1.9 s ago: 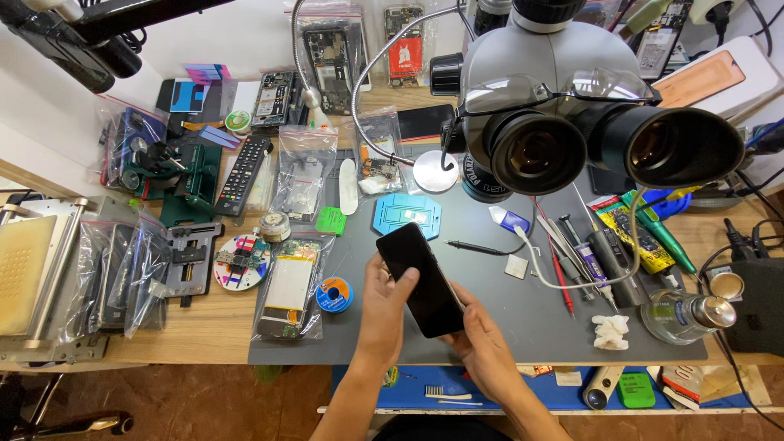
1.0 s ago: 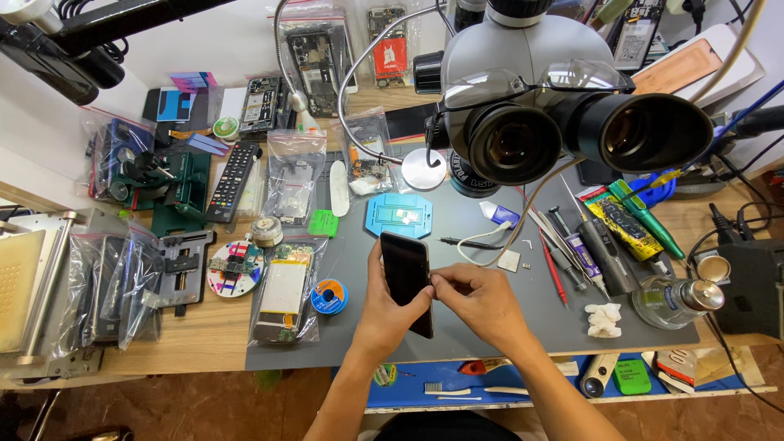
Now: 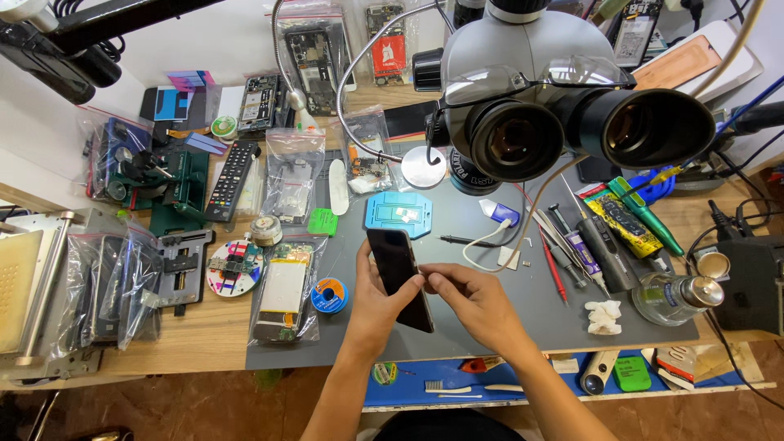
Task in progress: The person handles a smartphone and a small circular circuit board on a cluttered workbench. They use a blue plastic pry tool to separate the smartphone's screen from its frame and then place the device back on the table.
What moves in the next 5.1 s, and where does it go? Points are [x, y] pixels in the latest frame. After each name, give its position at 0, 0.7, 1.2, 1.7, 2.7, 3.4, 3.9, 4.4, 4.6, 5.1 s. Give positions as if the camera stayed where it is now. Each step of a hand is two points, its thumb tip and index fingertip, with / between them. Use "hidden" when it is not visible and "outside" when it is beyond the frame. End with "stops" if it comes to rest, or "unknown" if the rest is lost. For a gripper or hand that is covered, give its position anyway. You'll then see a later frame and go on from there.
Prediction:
smartphone with black screen and silver back: [399, 278] [419, 275] [423, 276] [424, 276] [419, 282] [420, 268] [409, 277] [411, 286] [409, 286] [405, 277]
left hand: [420, 279]/[376, 233] [385, 267]/[386, 240] [383, 259]/[385, 242] [385, 257]/[386, 244] [392, 277]/[379, 254] [390, 277]/[396, 251] [412, 283]/[395, 245] [423, 292]/[399, 250] [428, 294]/[387, 242] [430, 292]/[383, 233]
right hand: [436, 275]/[420, 269] [419, 312]/[419, 263] [421, 318]/[432, 260] [421, 319]/[435, 257] [420, 327]/[432, 263] [412, 310]/[441, 250] [444, 283]/[427, 270] [444, 263]/[430, 263] [442, 257]/[430, 256] [438, 257]/[432, 254]

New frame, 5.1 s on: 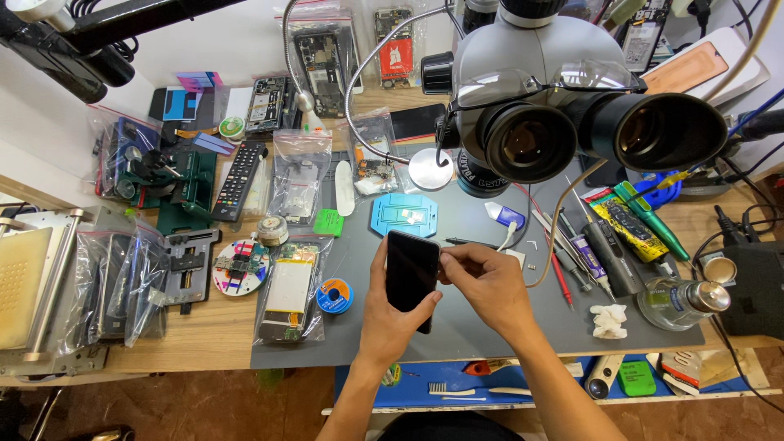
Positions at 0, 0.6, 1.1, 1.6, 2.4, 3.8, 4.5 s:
smartphone with black screen and silver back: [412, 279] [412, 278] [415, 277] [416, 275] [422, 278] [432, 285] [430, 281]
left hand: [437, 294]/[389, 236] [436, 293]/[388, 238] [441, 295]/[393, 239] [440, 296]/[392, 240] [433, 305]/[403, 245] [434, 304]/[444, 256] [383, 243]/[391, 232]
right hand: [445, 260]/[438, 257] [445, 260]/[434, 253] [448, 259]/[438, 257] [452, 263]/[442, 247] [466, 277]/[447, 264] [469, 266]/[453, 260] [483, 291]/[479, 280]

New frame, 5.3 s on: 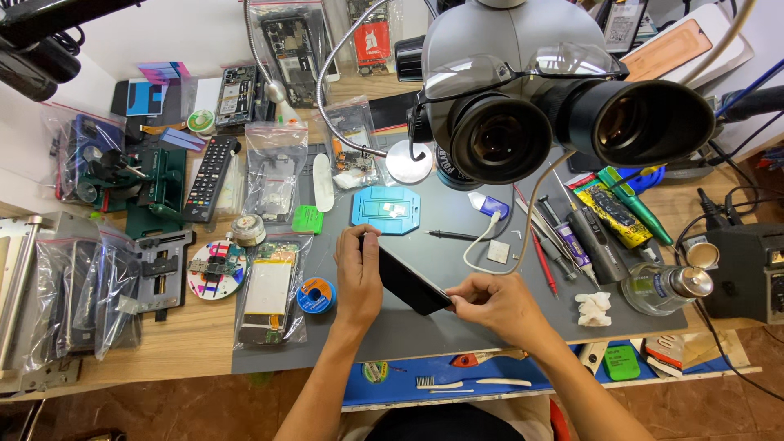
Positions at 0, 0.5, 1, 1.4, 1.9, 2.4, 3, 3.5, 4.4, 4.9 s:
blue plastic pry tool: [490, 206] [490, 206] [481, 199] [484, 272] [480, 308] [476, 308] [468, 305] [450, 315] [448, 296] [443, 290]
left hand: [367, 236]/[378, 238] [378, 238]/[387, 241] [362, 249]/[373, 247] [353, 253]/[363, 249] [358, 255]/[367, 249] [361, 255]/[370, 249] [358, 257]/[367, 253] [361, 258]/[368, 256] [368, 257]/[375, 256] [370, 257]/[376, 256]
right hand: [454, 304]/[451, 298] [450, 299]/[438, 286] [481, 205]/[486, 191] [469, 274]/[464, 267] [452, 306]/[453, 303] [454, 308]/[450, 305] [447, 301]/[444, 298] [437, 304]/[436, 297] [428, 286]/[425, 283] [411, 284]/[410, 275]

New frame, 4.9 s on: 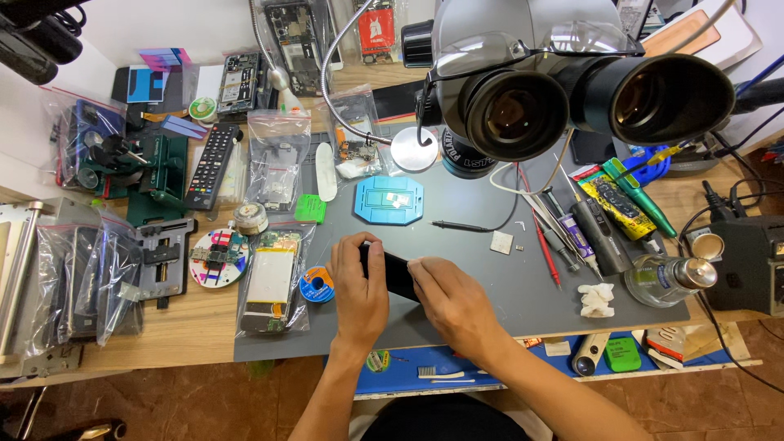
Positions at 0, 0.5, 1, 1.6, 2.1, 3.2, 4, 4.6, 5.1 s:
smartphone with black screen and silver back: [394, 274] [406, 277] [403, 273] [400, 271] [411, 272] [418, 273] [417, 273] [417, 272] [431, 271]
blue plastic pry tool: [446, 278] [440, 272] [435, 272] [443, 267] [472, 287] [492, 284] [470, 312] [493, 290] [507, 271]
left hand: [373, 245]/[378, 244] [377, 248]/[396, 242] [377, 255]/[401, 234] [402, 259]/[368, 227] [440, 272]/[409, 238] [451, 283]/[415, 232] [451, 283]/[419, 243] [452, 279]/[418, 238] [459, 283]/[429, 239]
right hand: [413, 273]/[412, 264] [418, 260]/[412, 257] [413, 262]/[409, 256] [418, 254]/[415, 250] [447, 273]/[447, 258] [459, 283]/[455, 274] [459, 295]/[453, 279] [459, 282]/[459, 272] [475, 264]/[468, 261]

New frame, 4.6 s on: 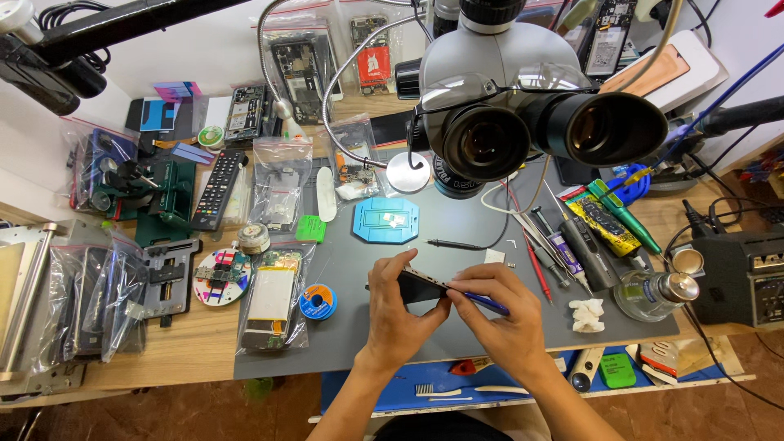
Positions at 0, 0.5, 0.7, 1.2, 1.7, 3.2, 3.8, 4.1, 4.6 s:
smartphone with black screen and silver back: [413, 287] [426, 286] [420, 285] [416, 287] [415, 288] [418, 296] [440, 290] [430, 281] [423, 282]
blue plastic pry tool: [483, 301] [496, 284] [517, 281] [495, 286] [484, 284] [494, 268] stops
left hand: [447, 294]/[413, 253] [454, 298]/[424, 256] [448, 303]/[444, 258] [449, 303]/[445, 271] [451, 301]/[440, 278] [379, 281]/[383, 278] [418, 266]/[419, 238] [436, 288]/[385, 234] [424, 292]/[379, 234]
right hand: [451, 295]/[451, 285] [467, 278]/[460, 275] [479, 274]/[479, 269] [470, 287]/[467, 284] [467, 292]/[461, 287] [474, 281]/[489, 251] [445, 310]/[425, 274] [433, 306]/[421, 266] [429, 316]/[418, 271]

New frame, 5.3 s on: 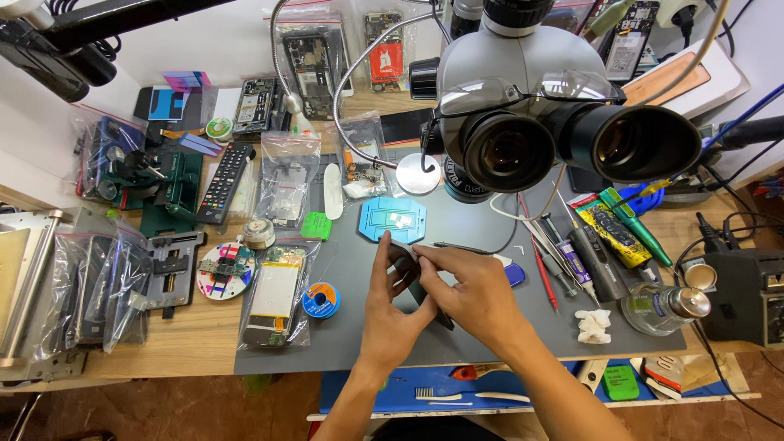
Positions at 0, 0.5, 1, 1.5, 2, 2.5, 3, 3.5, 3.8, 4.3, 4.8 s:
smartphone with black screen and silver back: [418, 282] [410, 280] [404, 277] [396, 272] [409, 275] [409, 270] [399, 286] [421, 283] [426, 276] [424, 272] [417, 276]
left hand: [438, 290]/[388, 232] [442, 295]/[387, 235] [440, 293]/[385, 236] [400, 288]/[350, 227] [404, 285]/[369, 230] [406, 280]/[368, 228] [372, 289]/[377, 237] [381, 269]/[375, 227] [394, 267]/[392, 233] [393, 268]/[385, 235] [380, 265]/[380, 245]
right hand: [427, 264]/[414, 251] [421, 260]/[409, 240] [419, 262]/[407, 242] [403, 323]/[409, 263] [424, 311]/[421, 275] [413, 308]/[416, 270] [444, 284]/[411, 287] [435, 311]/[439, 296] [430, 314]/[440, 269] [420, 311]/[439, 255] [416, 314]/[436, 258]

